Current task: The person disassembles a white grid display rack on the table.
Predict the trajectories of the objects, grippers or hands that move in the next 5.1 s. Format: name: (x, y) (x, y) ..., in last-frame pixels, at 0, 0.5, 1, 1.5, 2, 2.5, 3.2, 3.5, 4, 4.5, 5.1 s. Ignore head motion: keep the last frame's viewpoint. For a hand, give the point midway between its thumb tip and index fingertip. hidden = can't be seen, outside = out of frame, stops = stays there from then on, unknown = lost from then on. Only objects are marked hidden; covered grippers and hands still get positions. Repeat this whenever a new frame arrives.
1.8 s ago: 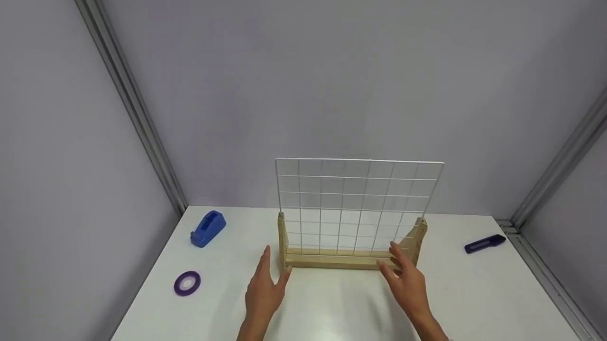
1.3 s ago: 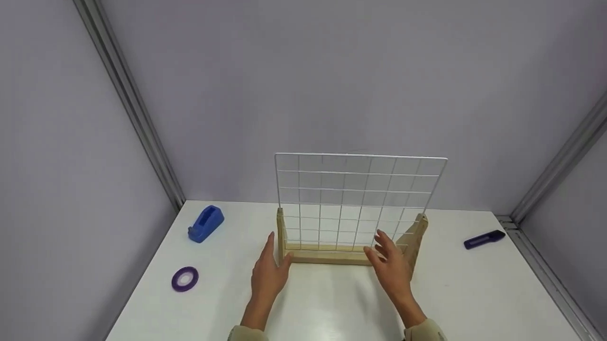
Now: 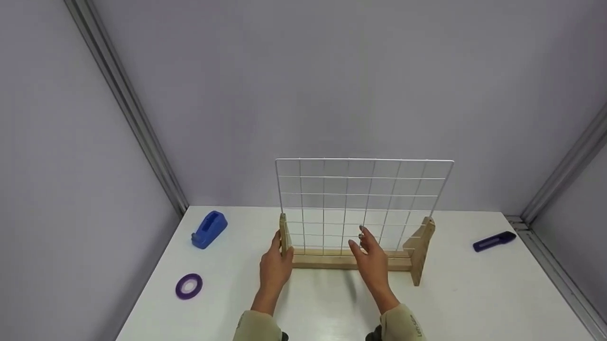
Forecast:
white wire grid panel: (358, 208) (358, 208) (357, 209) (358, 208) (358, 208) (358, 208) (360, 207) (360, 207) (360, 207) (359, 206) (360, 195)
right hand: (356, 232) (356, 226) (358, 225) (350, 224) (349, 222) (350, 223) (350, 220) (349, 219) (350, 217) (351, 216) (353, 206)

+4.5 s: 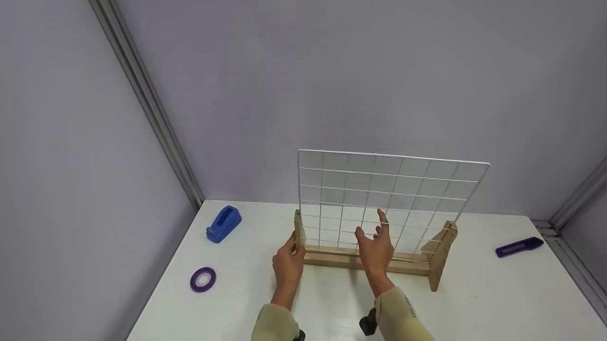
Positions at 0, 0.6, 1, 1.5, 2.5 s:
white wire grid panel: (377, 207) (379, 195) (376, 190) (379, 180) (382, 159)
right hand: (368, 216) (371, 206) (371, 201) (373, 193) (376, 174)

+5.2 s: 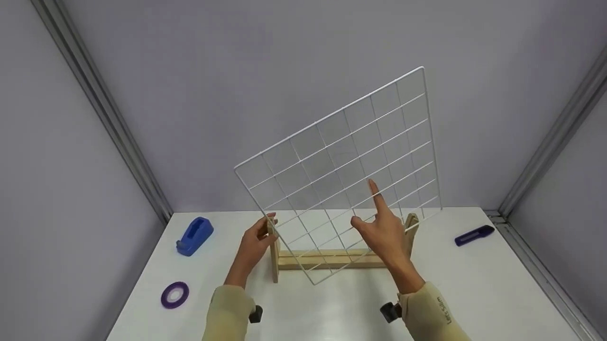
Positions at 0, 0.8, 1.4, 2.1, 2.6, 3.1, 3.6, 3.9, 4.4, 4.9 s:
white wire grid panel: (353, 188) (355, 202) (363, 226) (375, 248) (375, 259) (382, 264) (384, 270) (383, 273) (383, 279) (383, 283)
wooden rack stand: (341, 259) (337, 260) (332, 257) (330, 254) (326, 253) (324, 251) (320, 249) stops
left hand: (278, 221) (273, 230) (269, 236) (267, 241) (264, 246) (263, 249) (261, 252) (261, 253) stops
right hand: (363, 197) (372, 210) (375, 231) (387, 252) (389, 261) (394, 270) (399, 277) (400, 282) (401, 289) (403, 294)

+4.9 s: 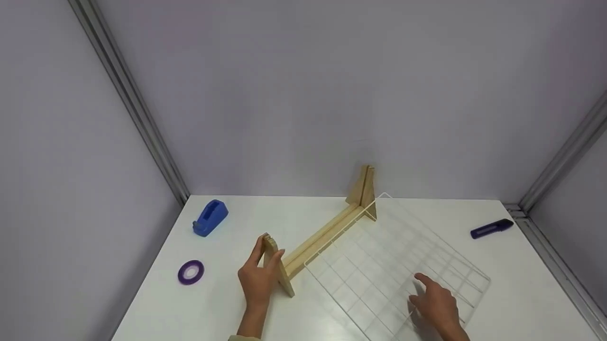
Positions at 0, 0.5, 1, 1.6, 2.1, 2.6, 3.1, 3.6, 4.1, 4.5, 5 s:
left hand: (273, 240) (274, 243) (274, 245) (273, 249) (273, 251) (273, 250) (274, 252) (278, 254) (284, 255) (284, 258) (287, 263)
right hand: (413, 283) (413, 284) (414, 288) (414, 291) (413, 294) (413, 295) (415, 295) (407, 284) (396, 281) stops

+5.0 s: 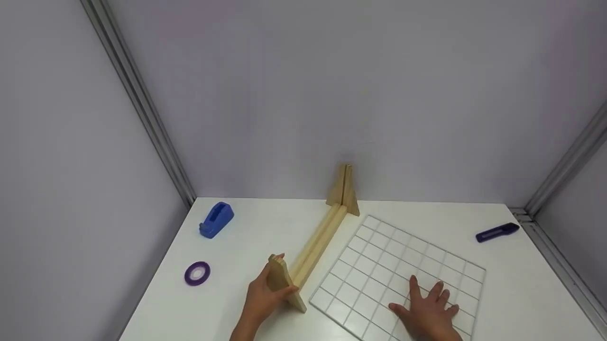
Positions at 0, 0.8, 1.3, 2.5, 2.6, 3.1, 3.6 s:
wooden rack stand: (322, 242) (317, 245) (316, 245) (314, 247) (313, 248) (308, 250) (306, 251)
left hand: (291, 266) (292, 274) (292, 276) (297, 283) (299, 284) (300, 295) (304, 299)
right hand: (400, 286) (400, 279) (399, 276) (386, 294) (388, 293) (391, 292) (392, 290)

